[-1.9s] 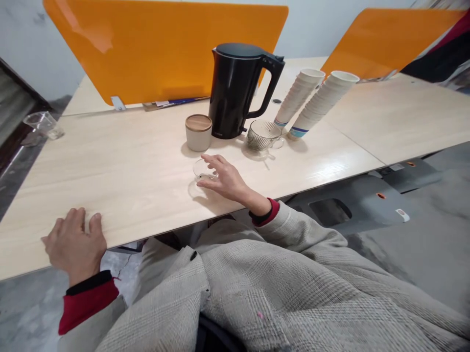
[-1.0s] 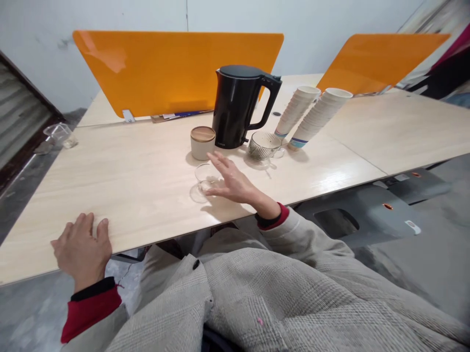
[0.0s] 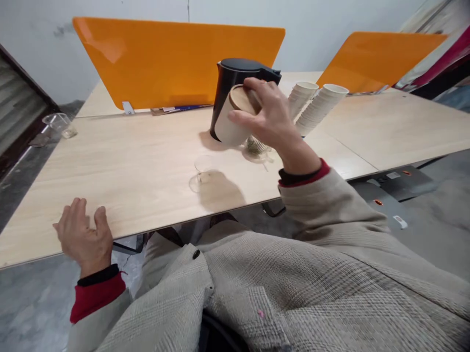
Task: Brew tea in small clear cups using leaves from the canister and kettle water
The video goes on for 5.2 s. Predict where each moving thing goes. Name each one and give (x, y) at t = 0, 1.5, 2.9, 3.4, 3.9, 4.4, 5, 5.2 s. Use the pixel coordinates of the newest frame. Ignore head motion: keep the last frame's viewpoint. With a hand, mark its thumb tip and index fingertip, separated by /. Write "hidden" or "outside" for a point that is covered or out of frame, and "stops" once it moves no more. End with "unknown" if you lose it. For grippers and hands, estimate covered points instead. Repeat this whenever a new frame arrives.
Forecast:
beige ceramic tea canister: (235, 119) (213, 191) stops
round wooden lid: (245, 99) (244, 160) (238, 176) stops
long gold spoon: hidden hidden (278, 132) (293, 127) (221, 191) (224, 184) (225, 178) (224, 178)
left hand: (109, 205)/(89, 195) (222, 205)/(200, 181) (216, 206)/(193, 183) (219, 207)/(194, 183) stops
right hand: (226, 117)/(238, 86) (229, 169)/(237, 143) (278, 130)/(278, 133) (317, 122)/(310, 128) (228, 190)/(222, 193) (234, 176)/(230, 183) (246, 163)/(241, 171) (244, 166)/(238, 173)

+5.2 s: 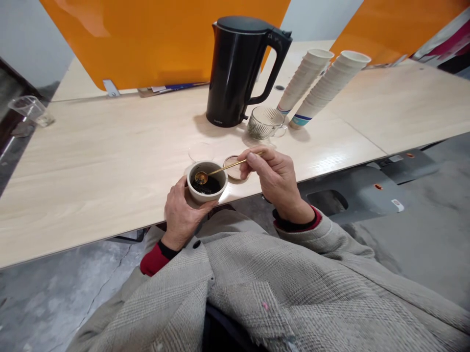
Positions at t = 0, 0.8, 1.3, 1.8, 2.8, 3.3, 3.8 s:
beige ceramic tea canister: (206, 184) (207, 185) (206, 184) (203, 185) (163, 126) (169, 128) (164, 128)
long gold spoon: (222, 169) (241, 132) (234, 135) (279, 121) stops
small clear cup: (202, 154) (202, 154) (202, 154) (202, 154) (202, 154) (200, 157) (183, 160)
left hand: (218, 201)/(189, 175) (217, 200)/(190, 175) (215, 198)/(189, 174) (213, 198)/(185, 171) (173, 134)/(154, 119) (178, 139)/(161, 120) (169, 133)/(143, 112)
right hand: (245, 155)/(237, 163) (273, 135)/(259, 139) (268, 131)/(257, 134) (297, 110)/(291, 119) (212, 165)/(219, 137) (188, 169)/(199, 134) (172, 168)/(182, 133)

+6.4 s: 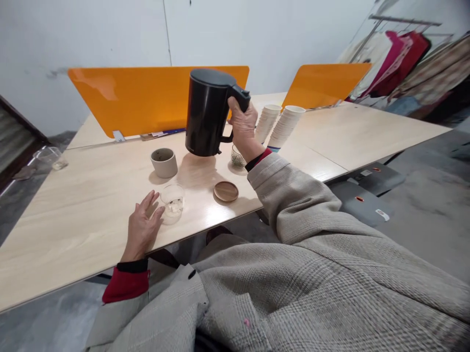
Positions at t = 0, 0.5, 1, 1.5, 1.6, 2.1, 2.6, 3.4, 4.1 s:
black electric kettle: (209, 112) (250, 109) (241, 199) (231, 187) (230, 188) (228, 184) (225, 185) (221, 186) hidden
left hand: (164, 205)/(156, 190) (164, 219)/(153, 197) (235, 233)/(218, 198) (214, 211)/(209, 192) (213, 211)/(208, 191) (208, 208)/(207, 192) unknown
right hand: (230, 91)/(228, 100) (302, 59)/(324, 79) (253, 164)/(265, 155) (222, 151)/(227, 149) (219, 150)/(225, 150) (214, 149)/(219, 148) (207, 152)/(217, 147) (201, 152)/(209, 144) unknown

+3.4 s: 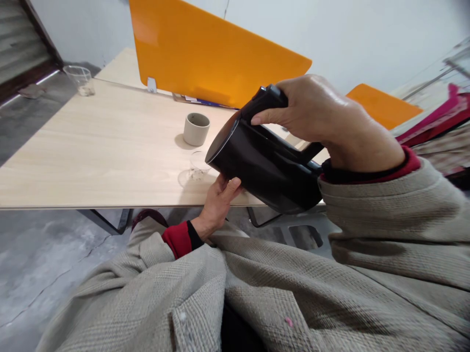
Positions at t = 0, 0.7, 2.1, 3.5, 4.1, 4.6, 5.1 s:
round wooden lid: (246, 177) (246, 177) (246, 177) (241, 176) (199, 114) (194, 118) (200, 117)
black electric kettle: (264, 161) hidden (244, 96) (245, 101) stops
left hand: (242, 176)/(239, 165) (245, 173)/(239, 159) (168, 171)/(161, 160) (172, 173)/(166, 163) (172, 173)/(167, 166) (176, 175)/(171, 169) (181, 177)/(171, 163)

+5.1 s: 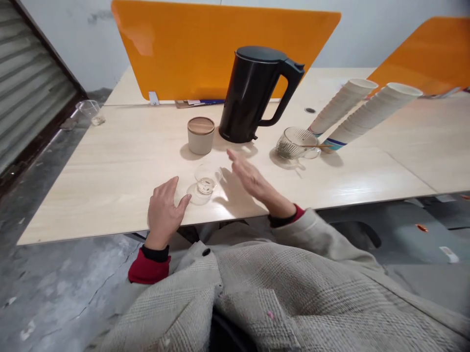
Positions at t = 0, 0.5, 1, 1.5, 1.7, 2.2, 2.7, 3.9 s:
left hand: (189, 193)/(178, 178) (201, 185)/(196, 173) (185, 181)/(178, 165) (193, 186)/(183, 171) (194, 186)/(183, 171) (196, 188)/(181, 171) (196, 188)/(182, 171) (189, 185)/(183, 171)
right hand: (231, 158)/(225, 146) (207, 182)/(205, 169) (225, 174)/(229, 154) (218, 184)/(225, 167) (216, 184)/(224, 167) (216, 189)/(225, 168) (218, 187)/(224, 167) (221, 185)/(221, 168)

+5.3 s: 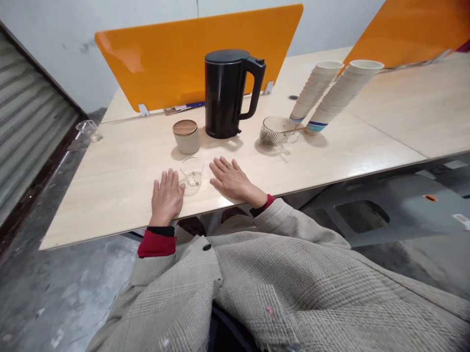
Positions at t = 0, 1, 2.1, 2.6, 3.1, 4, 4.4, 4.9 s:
long gold spoon: (292, 130) (292, 130) (292, 121) (227, 142) (196, 169) (198, 162) (196, 167) (210, 150)
left hand: (181, 184)/(175, 172) (181, 184)/(175, 173) (182, 183)/(175, 173) (184, 184)/(176, 173) (188, 185)/(179, 171) (202, 180)/(187, 163) (202, 180)/(186, 164) (199, 183)/(183, 161)
right hand: (211, 180)/(210, 165) (216, 172)/(215, 157) (308, 119)/(307, 120) (251, 136)/(247, 138) (202, 162)/(197, 168) (201, 155)/(196, 163) (197, 153)/(196, 163) (225, 139)/(217, 149)

